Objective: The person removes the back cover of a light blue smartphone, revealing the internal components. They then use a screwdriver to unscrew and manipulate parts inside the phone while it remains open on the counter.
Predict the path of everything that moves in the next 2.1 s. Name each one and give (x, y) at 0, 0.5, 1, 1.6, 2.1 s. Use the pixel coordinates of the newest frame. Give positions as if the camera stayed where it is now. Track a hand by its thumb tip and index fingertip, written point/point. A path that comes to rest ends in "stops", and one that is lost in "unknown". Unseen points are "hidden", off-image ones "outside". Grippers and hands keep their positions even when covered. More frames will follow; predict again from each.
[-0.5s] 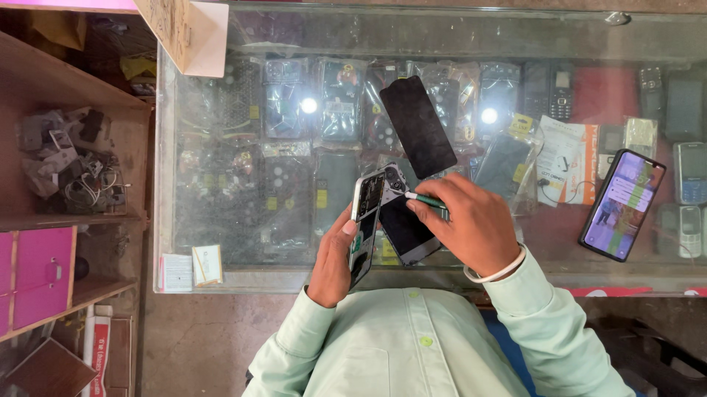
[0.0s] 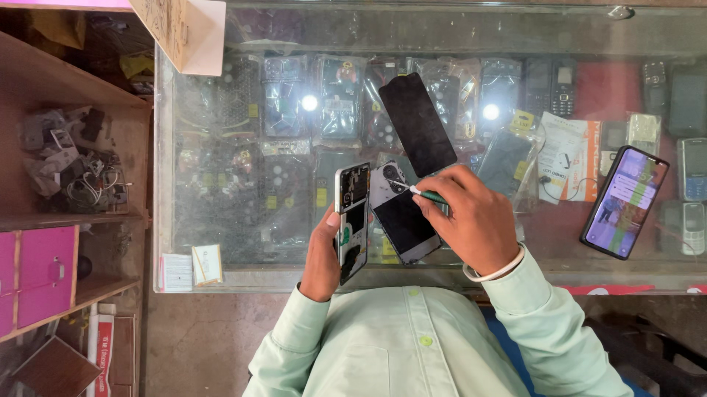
opened smartphone with exposed internals: (352, 222) (368, 208) stops
green-handled screwdriver: (426, 194) (424, 205) (428, 181) stops
left hand: (332, 214)/(360, 194) (337, 193)/(376, 183) (336, 200)/(373, 190) (352, 209)/(373, 188) (355, 214)/(368, 182)
right hand: (417, 203)/(422, 193) (419, 212)/(422, 201) (419, 185)/(428, 172) (424, 187)/(431, 172) (418, 192)/(438, 178)

